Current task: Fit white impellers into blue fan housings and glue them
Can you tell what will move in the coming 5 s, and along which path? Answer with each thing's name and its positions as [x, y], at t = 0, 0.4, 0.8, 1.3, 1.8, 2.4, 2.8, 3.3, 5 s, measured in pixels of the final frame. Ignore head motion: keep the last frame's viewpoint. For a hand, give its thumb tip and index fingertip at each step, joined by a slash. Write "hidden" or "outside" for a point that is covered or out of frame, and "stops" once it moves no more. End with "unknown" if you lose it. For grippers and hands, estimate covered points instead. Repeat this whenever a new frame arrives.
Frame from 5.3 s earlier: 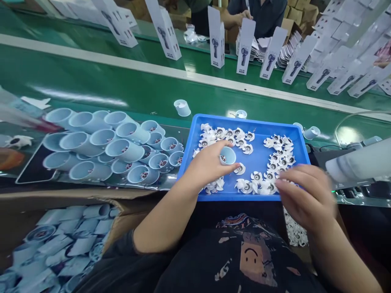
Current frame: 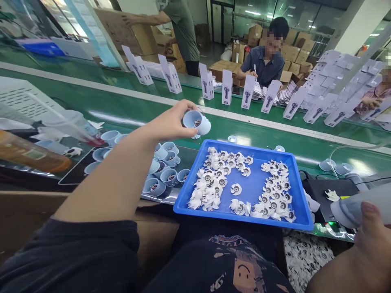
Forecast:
translucent glue dispenser with green cap: hidden [368, 195] [359, 192] [345, 195] [312, 180] [312, 180] [312, 180] [312, 180] hidden
light blue fan housing: [196, 122] [262, 180] [283, 221] [278, 219] [209, 167] [210, 168] [218, 176] [228, 187] [172, 125]
white plastic impeller: hidden hidden hidden hidden hidden [246, 193] [243, 191] [238, 187] hidden
left hand: [198, 131]/[198, 112] [262, 196]/[273, 172] [294, 239]/[291, 215] [281, 239]/[286, 198] [228, 171]/[221, 158] [230, 182]/[219, 160] [229, 188]/[231, 166] [238, 198]/[244, 178] [183, 127]/[181, 124]

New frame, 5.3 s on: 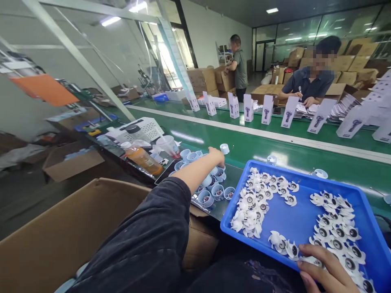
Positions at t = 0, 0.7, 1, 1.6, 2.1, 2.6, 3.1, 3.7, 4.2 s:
light blue fan housing: hidden [285, 165] [323, 258] outside [264, 192] [267, 193] [268, 200] [269, 202] [272, 200]
white plastic impeller: hidden hidden hidden hidden [318, 203] [305, 207] [294, 221] stops
white plastic impeller: hidden hidden hidden hidden hidden hidden hidden [312, 229] [298, 237]
left hand: [231, 156]/[227, 154] [284, 175]/[292, 146] [330, 291]/[340, 244] outside/[356, 291] [274, 200]/[268, 186] [277, 205]/[274, 190] [276, 213]/[276, 196] [277, 216]/[277, 198] [276, 216]/[275, 193]

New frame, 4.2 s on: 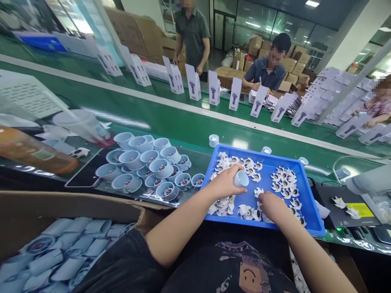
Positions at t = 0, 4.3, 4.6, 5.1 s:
translucent glue dispenser with green cap: [373, 181] [363, 182] [381, 195] [362, 194]
light blue fan housing: [241, 179] [199, 139] stops
light blue fan housing: hidden [252, 173] [282, 209] [288, 226]
left hand: [245, 192]/[244, 173] [258, 189]/[266, 170] [288, 229]/[293, 200] [298, 244]/[293, 221]
right hand: [259, 206]/[261, 202] [363, 184]/[382, 172] outside/[377, 171] outside/[369, 165]

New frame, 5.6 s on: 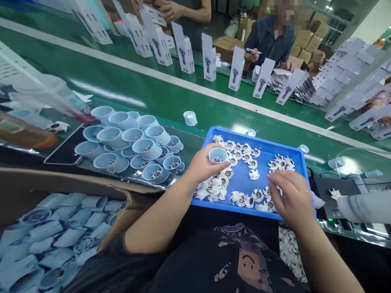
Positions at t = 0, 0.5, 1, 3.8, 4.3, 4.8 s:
light blue fan housing: [218, 157] [223, 163] [240, 187] [222, 203] [197, 198] [215, 180]
white plastic impeller: [254, 174] [251, 171] [242, 187] hidden hidden hidden
left hand: [230, 163]/[222, 152] [234, 174]/[231, 157] [245, 196]/[249, 179] [210, 195]/[215, 181] [200, 199]/[203, 179] [221, 189]/[224, 170]
right hand: [257, 173]/[259, 169] [247, 172]/[252, 170] [249, 191]/[242, 187] [320, 291]/[314, 281] [262, 186]/[265, 181] [260, 190]/[262, 186]

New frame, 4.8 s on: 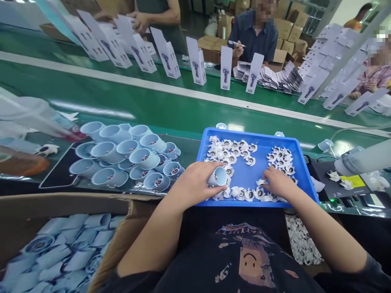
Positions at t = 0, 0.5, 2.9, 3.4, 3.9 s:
translucent glue dispenser with green cap: [368, 160] [368, 160] hidden hidden [345, 158]
light blue fan housing: [218, 177] [219, 174] [190, 122] [198, 123] [198, 123]
left hand: [224, 185]/[225, 167] [225, 182]/[223, 161] [196, 126]/[192, 121] [157, 145]/[158, 129] [247, 167]/[254, 146]

